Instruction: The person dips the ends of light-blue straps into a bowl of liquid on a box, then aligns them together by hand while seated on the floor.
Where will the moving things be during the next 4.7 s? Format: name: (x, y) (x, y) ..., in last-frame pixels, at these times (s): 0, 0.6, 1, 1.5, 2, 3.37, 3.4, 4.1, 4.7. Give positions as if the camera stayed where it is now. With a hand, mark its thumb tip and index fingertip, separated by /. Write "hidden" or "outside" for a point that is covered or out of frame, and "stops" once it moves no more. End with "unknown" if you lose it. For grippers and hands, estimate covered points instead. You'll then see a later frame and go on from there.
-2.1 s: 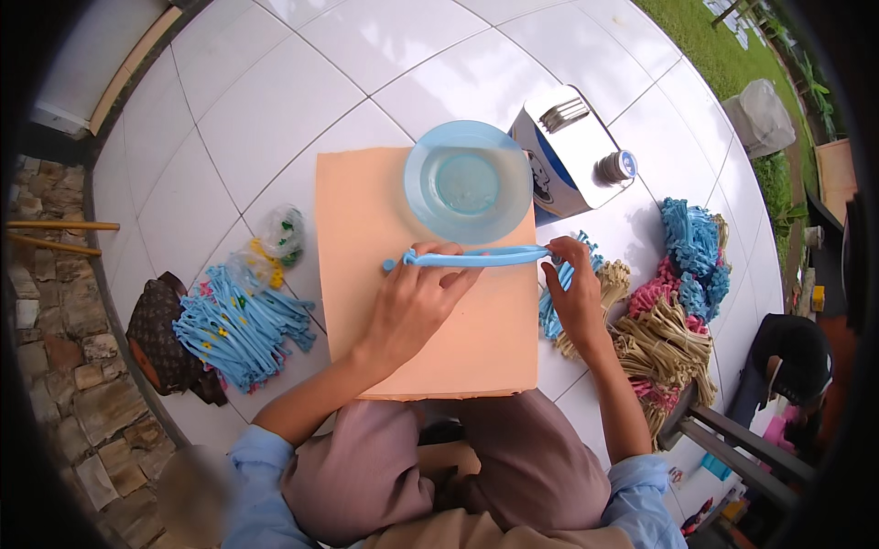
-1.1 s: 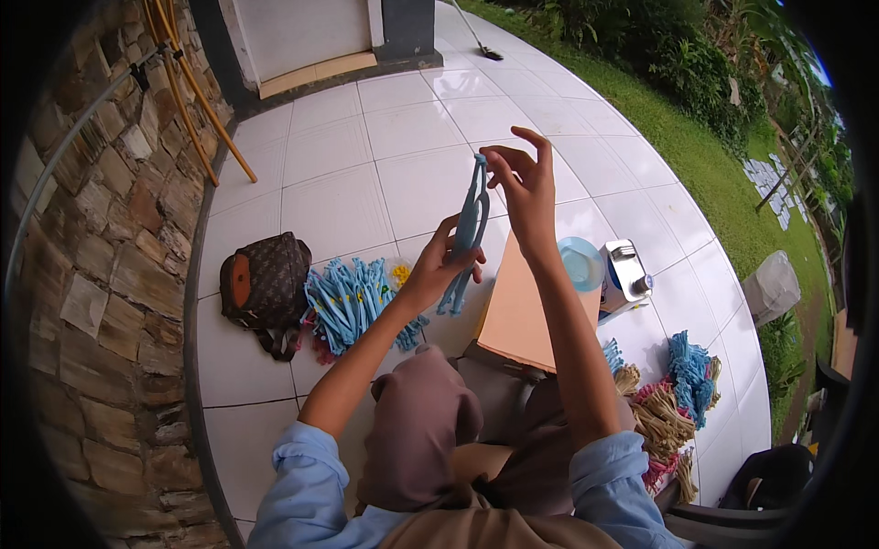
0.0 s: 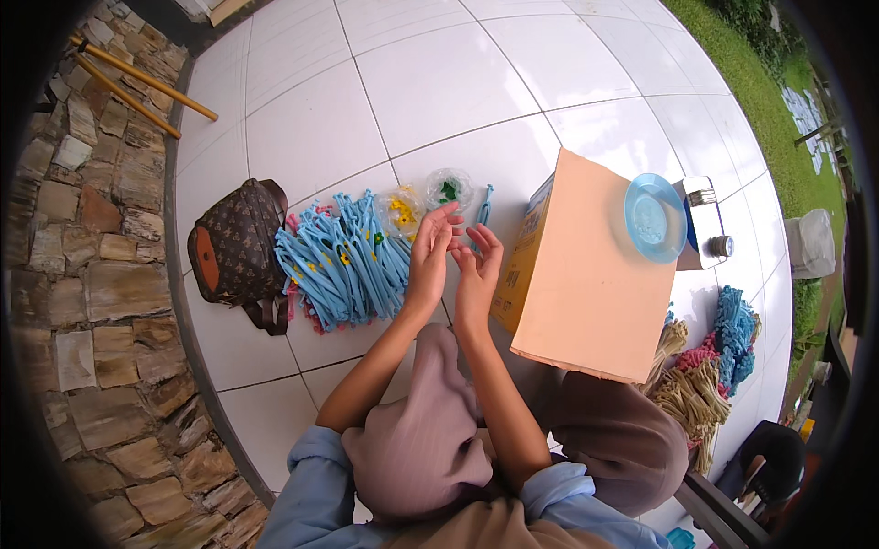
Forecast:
light-blue sandal straps: hidden hidden hidden hidden (695, 329) (692, 315) (690, 321) (662, 365) (683, 371)
left hand: (448, 220)/(453, 200) (766, 337)/(756, 326) (630, 334)/(635, 324) (615, 321)/(615, 313) (675, 322)/(687, 306) (696, 321)/(681, 322) (695, 325)/(681, 326) (639, 345)/(628, 350) (631, 343)/(615, 336)
right hand: (471, 248)/(485, 224) (754, 328)/(759, 314) (634, 336)/(642, 325) (624, 337)/(641, 324) (703, 359)/(726, 351) (634, 342)/(655, 331) (637, 344)/(657, 335) (660, 358)/(671, 373) (669, 370)/(688, 378)

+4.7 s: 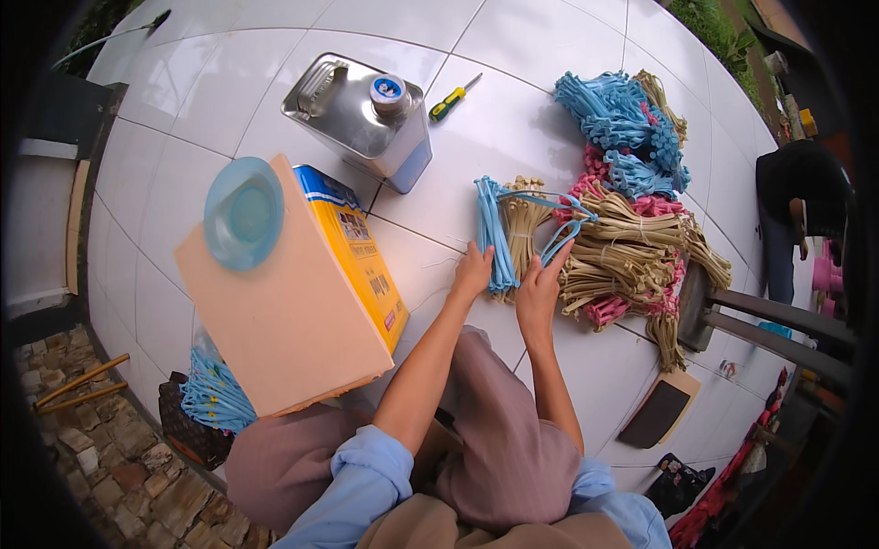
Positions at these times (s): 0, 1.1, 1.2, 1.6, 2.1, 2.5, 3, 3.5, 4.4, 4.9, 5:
light-blue sandal straps: (560, 239) (422, 230) (427, 235) (397, 201) (405, 195) (441, 188) (191, 330) (125, 337) (175, 392) (164, 322) (157, 297)
cardboard box with peach top: (291, 288) (299, 269) (300, 266) (277, 229) (286, 225) (260, 249) (248, 259) stops
left hand: (494, 246)/(477, 250) (274, 321)/(253, 312) (273, 320)/(260, 308) (250, 282)/(244, 274) (266, 273)/(240, 259) (225, 270)/(173, 244) (228, 330)/(64, 262) (136, 377)/(164, 360) (202, 377)/(174, 389) (129, 353)/(158, 314) (75, 416)/(75, 360)
right hand: (536, 257)/(578, 239) (367, 305)/(427, 236) (372, 297)/(433, 234) (352, 238)/(400, 175) (363, 238)/(400, 183) (417, 222)/(446, 173) (272, 358)/(118, 195) (126, 374)/(152, 201) (116, 355)/(116, 242) (159, 312)/(148, 267) (124, 282)/(117, 222)

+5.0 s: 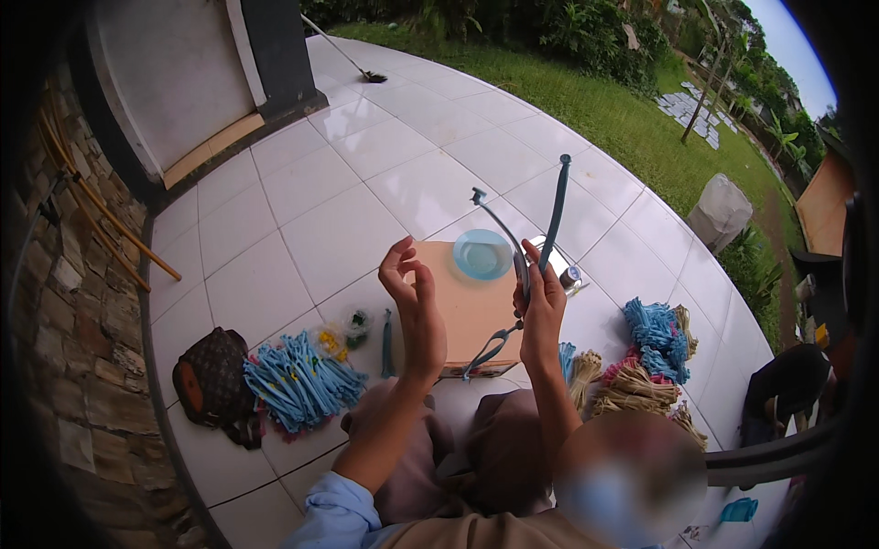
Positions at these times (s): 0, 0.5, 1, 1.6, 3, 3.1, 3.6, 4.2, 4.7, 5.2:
light-blue sandal straps: (530, 281) (525, 279) (507, 304) (501, 294) (495, 297) stops
left hand: (420, 266)/(416, 249) (503, 285)/(513, 266) (479, 313)/(490, 299) (468, 306)/(487, 292) (471, 316)/(488, 297) stops
right hand: (532, 266)/(525, 244) (529, 288)/(520, 271) (534, 318)/(529, 281) (520, 305)/(528, 274) (517, 316)/(520, 290) (520, 318)/(521, 291) (519, 308)/(500, 265) (521, 308)/(498, 272) (521, 313)/(505, 292) (518, 315)/(501, 296)

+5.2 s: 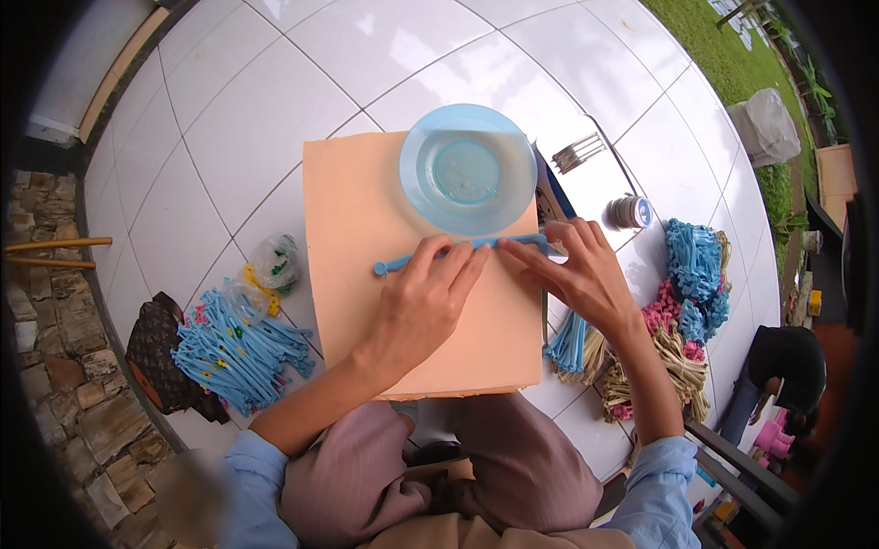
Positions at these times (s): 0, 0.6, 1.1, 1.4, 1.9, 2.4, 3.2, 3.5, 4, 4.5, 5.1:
light-blue sandal straps: (492, 243) (505, 265) (635, 362) (598, 538) hidden hidden (606, 540) (596, 534) (562, 313) (518, 258) (518, 257)
right hand: (534, 272)/(506, 243) (542, 263)/(564, 233) (664, 351)/(753, 297) unknown

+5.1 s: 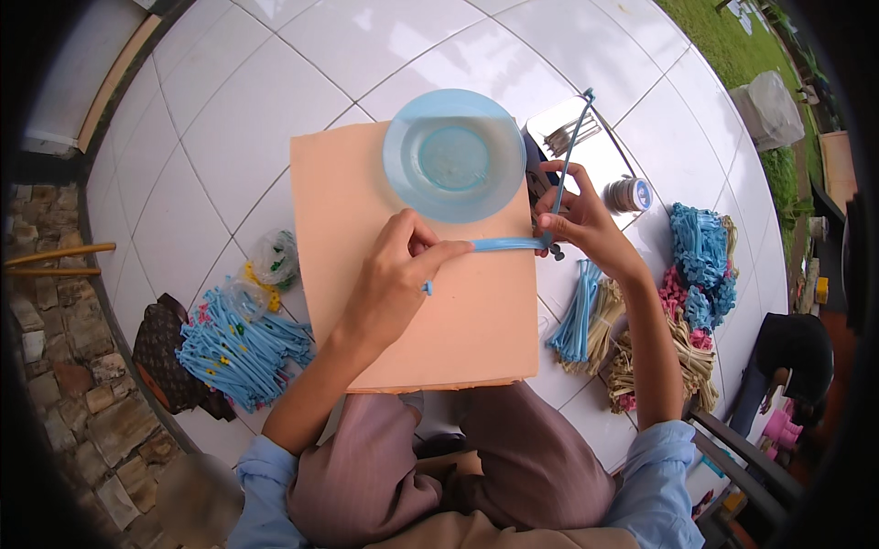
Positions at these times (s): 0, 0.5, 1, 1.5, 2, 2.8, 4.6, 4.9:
light-blue sandal straps: (512, 244) (508, 242) (502, 240) (486, 242) (484, 243) (496, 243) (330, 263) (328, 266)
left hand: (436, 270)/(466, 244) (426, 267)/(459, 246) (429, 271)/(463, 250) (434, 270)/(472, 243) (438, 271)/(475, 245) (434, 270)/(472, 247) (319, 265)/(329, 256) (314, 274)/(326, 262)
right hand: (539, 215)/(543, 170) (535, 221)/(553, 157) (529, 225)/(566, 158) (529, 236)/(506, 237) (530, 237)/(506, 242) (532, 231)/(547, 198) (336, 283)/(362, 256) (336, 291)/(352, 258)

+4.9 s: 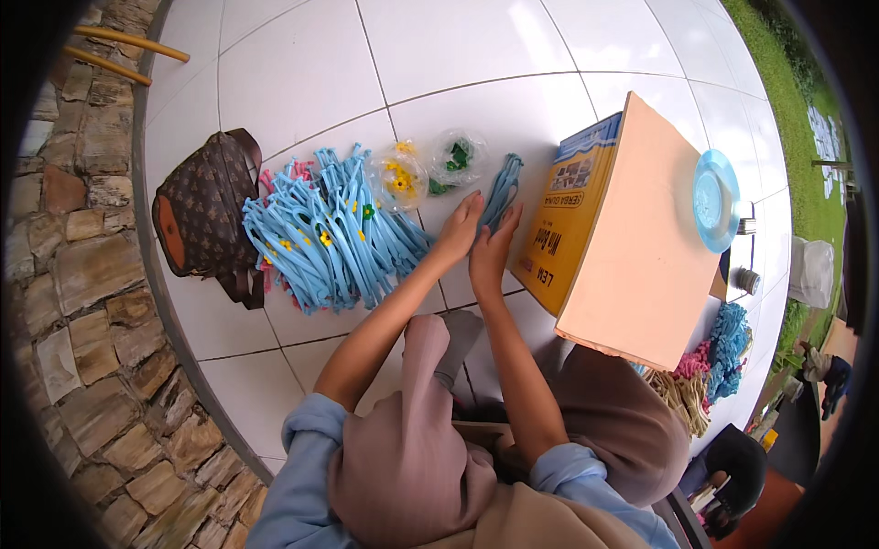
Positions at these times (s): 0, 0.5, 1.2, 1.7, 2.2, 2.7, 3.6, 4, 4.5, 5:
light-blue sandal straps: (500, 196) (621, 438) hidden hidden hidden hidden hidden hidden hidden hidden
light-blue sandal straps: hidden hidden hidden (654, 302) (706, 338) (736, 350) (735, 360) (731, 355) (672, 337) (789, 380)
single light-blue sandal strap: hidden hidden hidden hidden hidden (673, 331) (694, 332) (711, 335) (673, 307) hidden
left hand: (480, 196)/(481, 190) (762, 416)/(757, 387) (616, 334)/(622, 324) (635, 317)/(644, 295) (688, 338)/(689, 327) (699, 349)/(694, 343) (702, 378)/(709, 373) (716, 367)/(717, 361) (662, 335)/(664, 332) (784, 392)/(782, 375)
right hand: (487, 223)/(522, 201) (746, 401)/(799, 365) (634, 344)/(654, 337) (646, 325)/(666, 313) (694, 351)/(710, 347) (735, 361)/(733, 358) (732, 368)/(738, 376) (726, 364)/(732, 368) (665, 343)/(681, 343) (765, 403)/(792, 400)

